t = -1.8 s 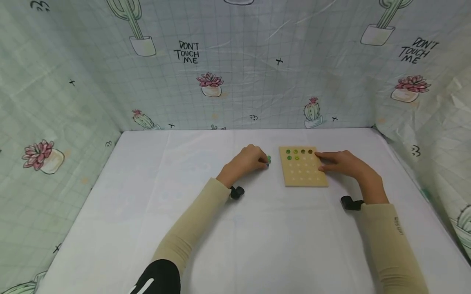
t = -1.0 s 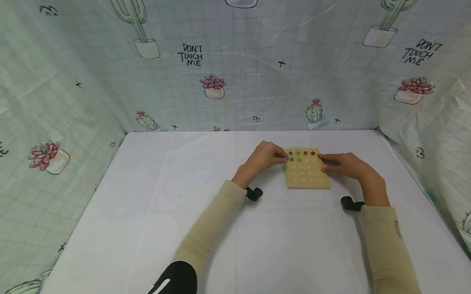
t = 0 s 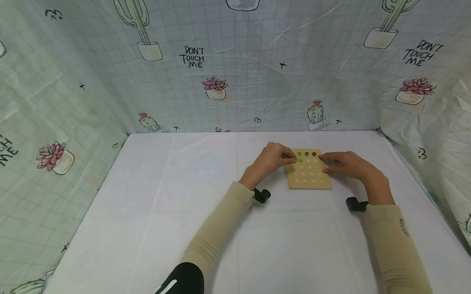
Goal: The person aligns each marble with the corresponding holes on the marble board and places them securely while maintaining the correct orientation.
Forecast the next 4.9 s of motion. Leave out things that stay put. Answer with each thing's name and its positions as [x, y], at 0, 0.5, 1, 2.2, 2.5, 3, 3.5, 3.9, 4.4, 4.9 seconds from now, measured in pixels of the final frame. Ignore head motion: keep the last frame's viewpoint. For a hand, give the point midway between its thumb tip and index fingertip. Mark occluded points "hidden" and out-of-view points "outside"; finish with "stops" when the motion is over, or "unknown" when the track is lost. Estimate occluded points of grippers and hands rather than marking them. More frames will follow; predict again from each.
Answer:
blue glass marble: [296, 159] [298, 161] [300, 158] [308, 158] stops
left hand: [295, 161] [298, 163] [300, 159] [309, 157] [309, 158] [310, 160] [304, 155] [282, 151] [264, 153] [263, 154]

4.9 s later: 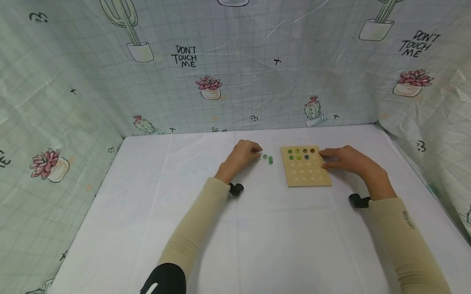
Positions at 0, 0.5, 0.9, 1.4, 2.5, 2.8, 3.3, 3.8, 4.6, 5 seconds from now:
green glass marble: [265, 156] [265, 156] [265, 156] [265, 156] [266, 155] [270, 152] [276, 153] [284, 153] [292, 154] [297, 153]
left hand: [260, 153] [264, 155] [265, 156] [265, 155] [265, 154] [269, 152] [275, 154] [283, 154] [292, 155] [297, 154]

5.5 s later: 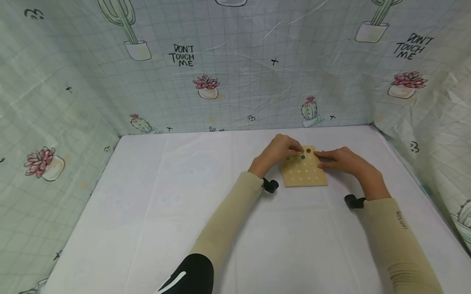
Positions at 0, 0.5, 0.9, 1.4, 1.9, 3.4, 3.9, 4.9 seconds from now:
left hand: [301, 154] [308, 154] [309, 153] [311, 155] [312, 156] [278, 149] [260, 150] [262, 159]

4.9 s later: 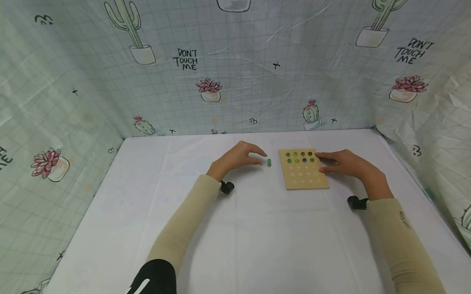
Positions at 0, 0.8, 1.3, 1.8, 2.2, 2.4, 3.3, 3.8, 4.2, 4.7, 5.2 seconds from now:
green glass marble: [269, 161] [269, 161] [270, 160] [269, 160] [271, 154] [274, 152] [271, 150] [274, 155] [286, 165] [290, 165] [290, 166]
left hand: [263, 161] [269, 161] [269, 162] [269, 161] [269, 156] [271, 153] [270, 151] [273, 157] [285, 167] [289, 166] [290, 166]

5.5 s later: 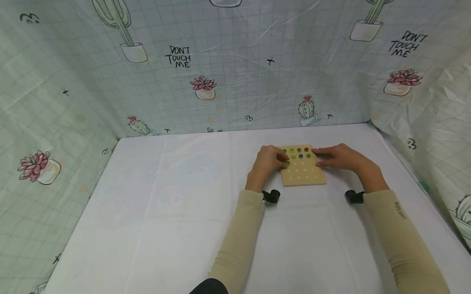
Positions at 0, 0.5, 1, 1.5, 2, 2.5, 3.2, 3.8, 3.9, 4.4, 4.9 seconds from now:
green glass marble: [266, 162] [266, 162] [266, 162] [266, 162] [266, 162] [266, 162] [266, 162] [268, 162] [270, 157] [278, 152] [283, 152]
left hand: [287, 163] [283, 159] [262, 156] [265, 161] [265, 162] [265, 164] [267, 164] [268, 162] [269, 160] [277, 154] [281, 154]

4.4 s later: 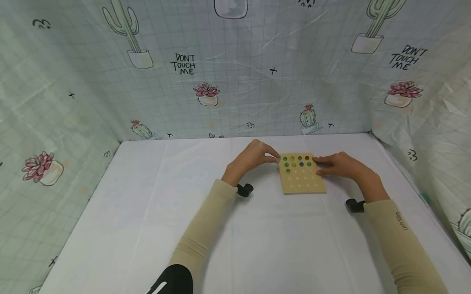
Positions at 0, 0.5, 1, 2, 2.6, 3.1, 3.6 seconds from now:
green glass marble: [280, 159] [284, 159] [288, 161] [295, 168] stops
left hand: [278, 161] [282, 160] [287, 163] [296, 169] stops

